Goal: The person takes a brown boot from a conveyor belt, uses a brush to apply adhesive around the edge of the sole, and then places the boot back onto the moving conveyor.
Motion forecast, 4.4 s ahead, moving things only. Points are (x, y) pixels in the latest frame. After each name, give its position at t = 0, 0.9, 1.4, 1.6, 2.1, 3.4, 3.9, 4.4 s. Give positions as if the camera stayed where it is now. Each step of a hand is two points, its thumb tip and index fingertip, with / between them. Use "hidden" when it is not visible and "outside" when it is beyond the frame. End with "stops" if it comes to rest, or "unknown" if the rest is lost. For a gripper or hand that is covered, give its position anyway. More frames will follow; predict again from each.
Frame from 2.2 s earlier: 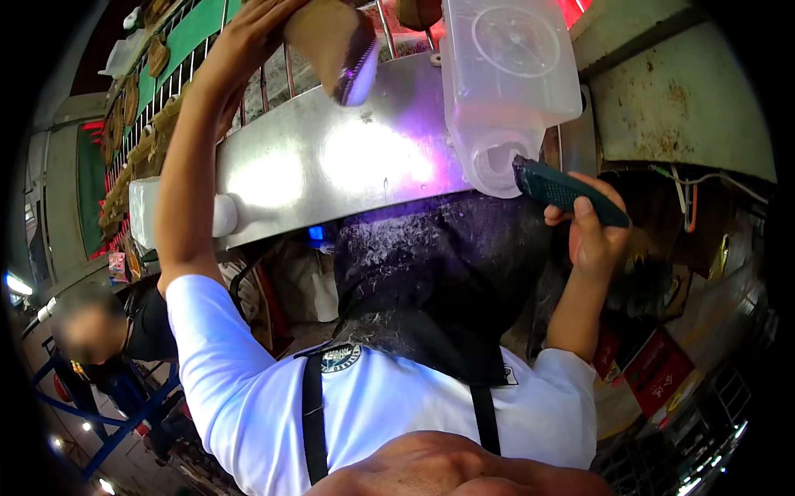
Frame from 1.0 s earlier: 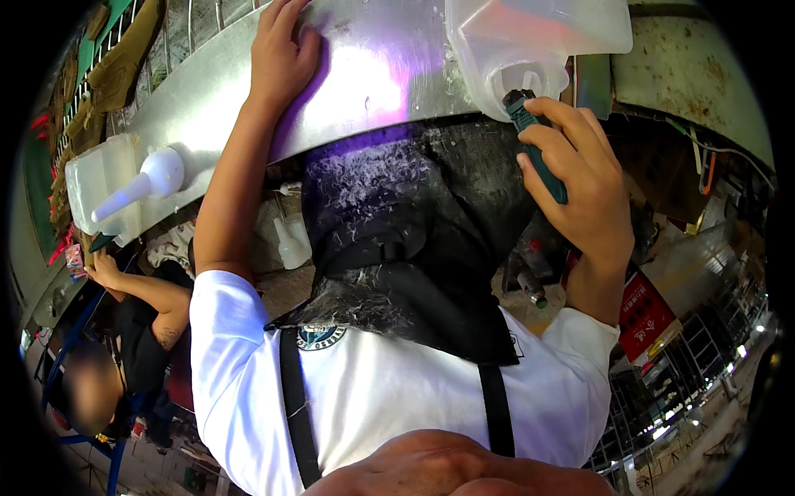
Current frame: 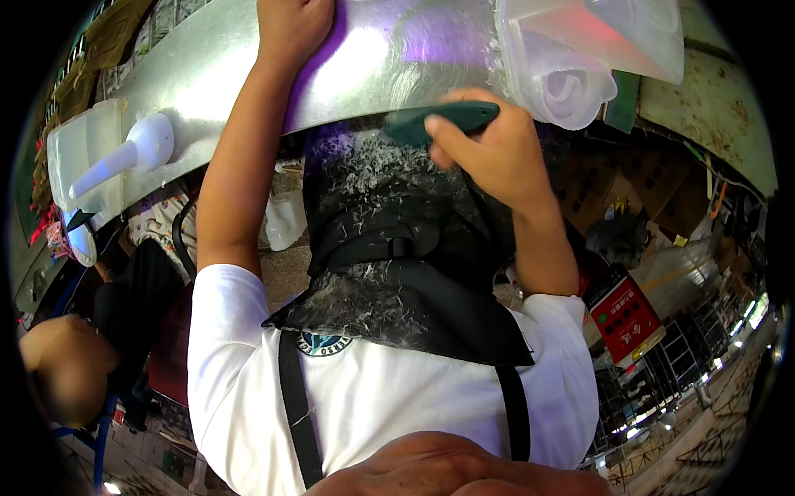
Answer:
teal adhesive brush: (441, 120) (616, 123) (596, 92) stops
right hand: (430, 127)/(437, 119) (606, 138)/(619, 110) (576, 149)/(586, 144) (526, 160)/(531, 145) (517, 153)/(529, 133) (533, 136)/(540, 136) (533, 119)/(539, 115) (549, 121)/(554, 113)

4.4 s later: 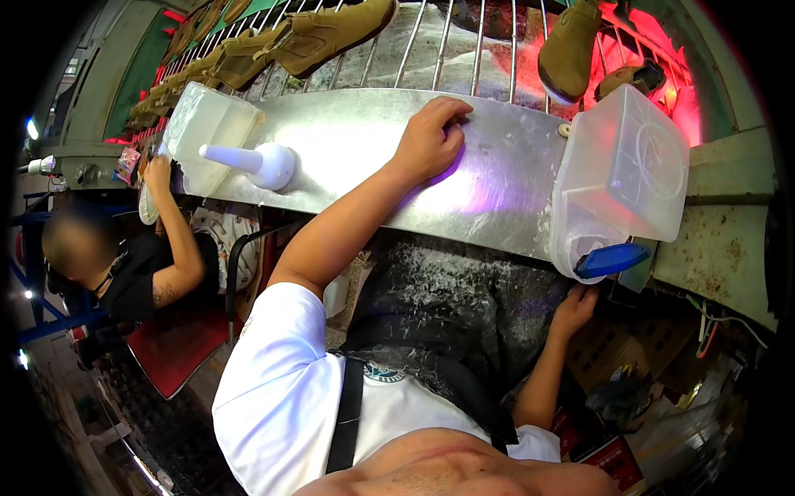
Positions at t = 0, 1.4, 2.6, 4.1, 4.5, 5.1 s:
teal adhesive brush: (610, 260) (610, 260) (610, 260) (610, 260) (610, 260) (596, 270)
brown boot: (244, 60) (244, 60) (244, 60) outside (384, 48) (359, 131)
left hand: (456, 126)/(469, 111) (453, 127)/(466, 111) (443, 96)/(453, 73) outside (448, 49)/outside (390, 201)/(379, 154)
right hand: (580, 283)/(586, 276) (579, 280)/(584, 273) (575, 285)/(580, 277) (561, 283)/(569, 274) (556, 302)/(558, 288) (590, 276)/(606, 244)

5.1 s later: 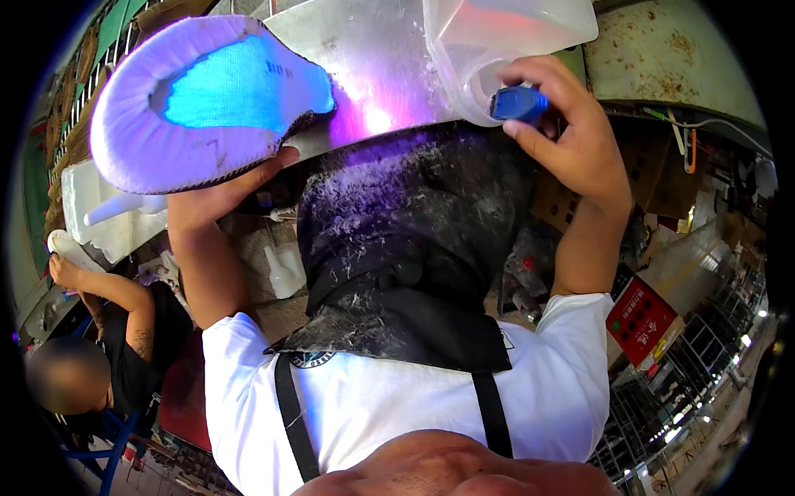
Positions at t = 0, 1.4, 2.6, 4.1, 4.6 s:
teal adhesive brush: (519, 104) (523, 119) (533, 135) (531, 106) (448, 177)
brown boot: (209, 104) (214, 116) (236, 135) (290, 176) (311, 173)
left hand: (262, 148)/(228, 112) (305, 118)/(288, 91) (278, 117)/(259, 52) (243, 189)/(272, 125) (323, 190)/(287, 199)
right hand: (515, 114)/(516, 70) (512, 124)/(524, 100) (532, 125)/(545, 122) (533, 110)/(530, 93) (488, 156)/(460, 147)

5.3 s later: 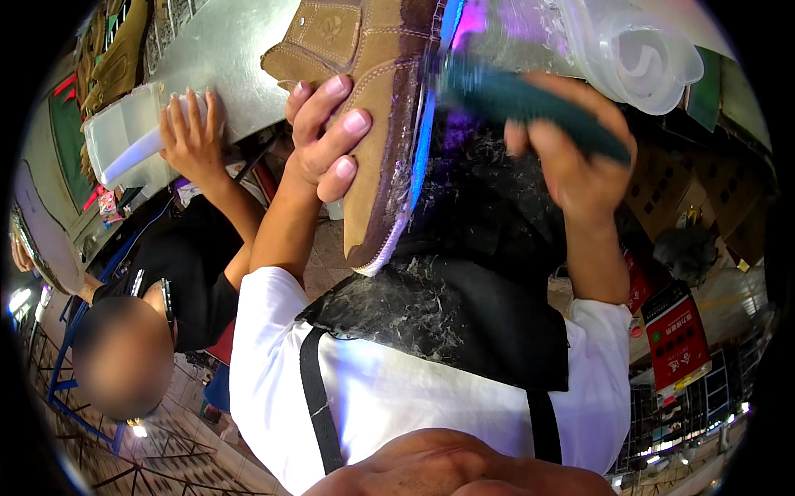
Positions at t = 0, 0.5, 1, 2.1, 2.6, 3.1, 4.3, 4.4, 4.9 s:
teal adhesive brush: (528, 107) (525, 127) (551, 68) (544, 85) (528, 163) (520, 238) (620, 358) (622, 362) (665, 458)
brown boot: (373, 118) (374, 111) (379, 104) (383, 109) (385, 121) (394, 140) (471, 156) (475, 156) (541, 124)
left hand: (400, 139)/(346, 158) (391, 145)/(357, 164) (394, 151)/(366, 166) (398, 145)/(371, 166) (398, 138)/(375, 161) (396, 136)/(387, 156) (450, 111)/(495, 93) (451, 109)/(497, 90) (481, 86)/(555, 3)
right hand: (524, 143)/(520, 97) (512, 144)/(515, 112) (515, 72)/(531, 42) (528, 89)/(527, 60) (511, 172)/(519, 145) (509, 240)/(523, 205) (595, 362)/(629, 325) (597, 365)/(632, 330) (645, 448)/(704, 419)

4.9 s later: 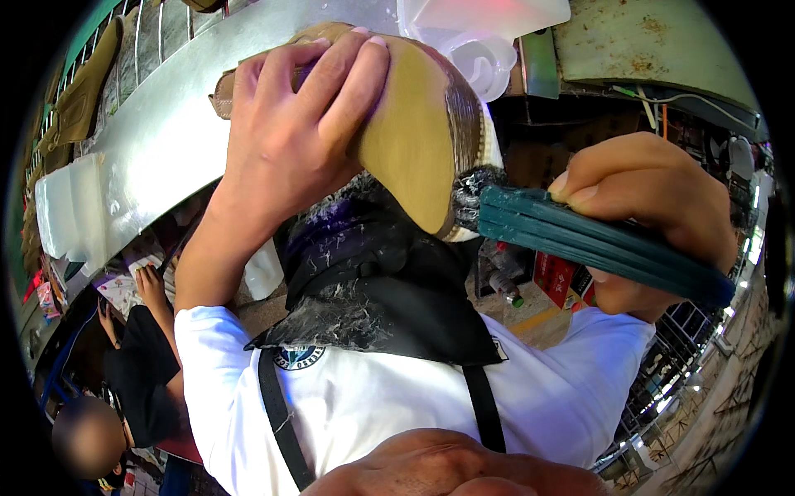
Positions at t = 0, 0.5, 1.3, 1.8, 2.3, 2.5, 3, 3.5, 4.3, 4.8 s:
teal adhesive brush: (590, 241) (620, 149) (529, 53) outside outside outside (407, 29) (535, 87) (509, 126) (468, 158)
brown boot: (397, 124) (426, 24) outside (290, 30) (279, 42) (283, 44) (277, 55) (207, 59) (270, 110) (320, 145)
left hand: (358, 116)/(388, 47) (368, 77)/outside (372, 19)/outside (284, 65)/outside (291, 83)/outside (294, 87)/outside (284, 80)/outside (255, 133)/(212, 76) (225, 112)/(208, 43) (290, 141)/(294, 45)
right hand: (567, 249)/(585, 190) (624, 161)/(644, 110) (552, 76)/(522, 25) outside outside outside (411, 43)/(392, 11) (531, 86)/(529, 70) (528, 110)/(511, 106) (490, 174)/(479, 118)

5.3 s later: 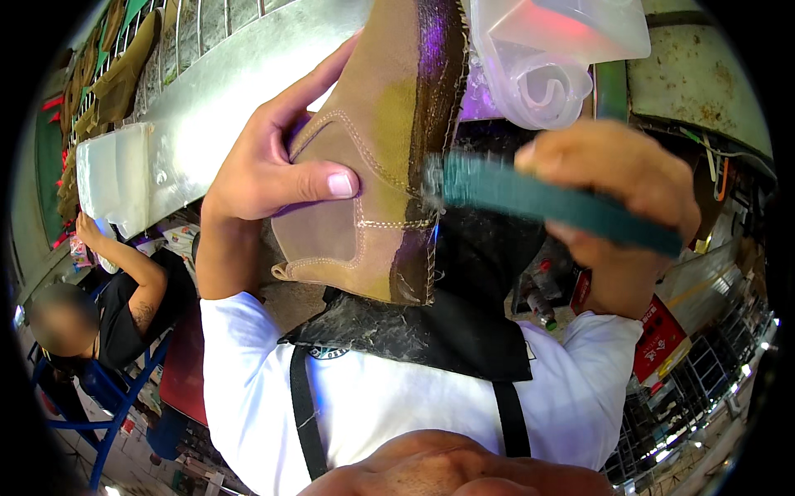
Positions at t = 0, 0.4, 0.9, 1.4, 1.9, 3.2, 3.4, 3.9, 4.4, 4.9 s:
teal adhesive brush: (549, 202) (559, 143) (509, 233) (523, 186) (514, 239) (637, 235) (681, 229) (707, 272) (689, 259) (661, 242)
brown boot: (375, 161) (375, 163) (367, 161) (365, 164) (367, 155) (344, 116) (333, 116) (315, 161) (325, 203) (348, 209)
left hand: (353, 187)/(360, 49) (358, 193)/(361, 48) (345, 161)/(343, 47) (350, 154)/(348, 47) (375, 121)/(356, 30) (281, 36)/(340, 35) (264, 66)/(330, 57) (291, 173)/(367, 176) (357, 231)/(398, 247) (381, 249)/(422, 266)
right hand: (545, 213)/(553, 163) (557, 157)/(564, 106) (511, 239)/(508, 199) (527, 197)/(530, 155) (506, 245)/(513, 202) (626, 235)/(620, 168) (673, 213)/(672, 142) (708, 237)/(725, 184) (672, 264)/(684, 240) (652, 271)/(650, 248)

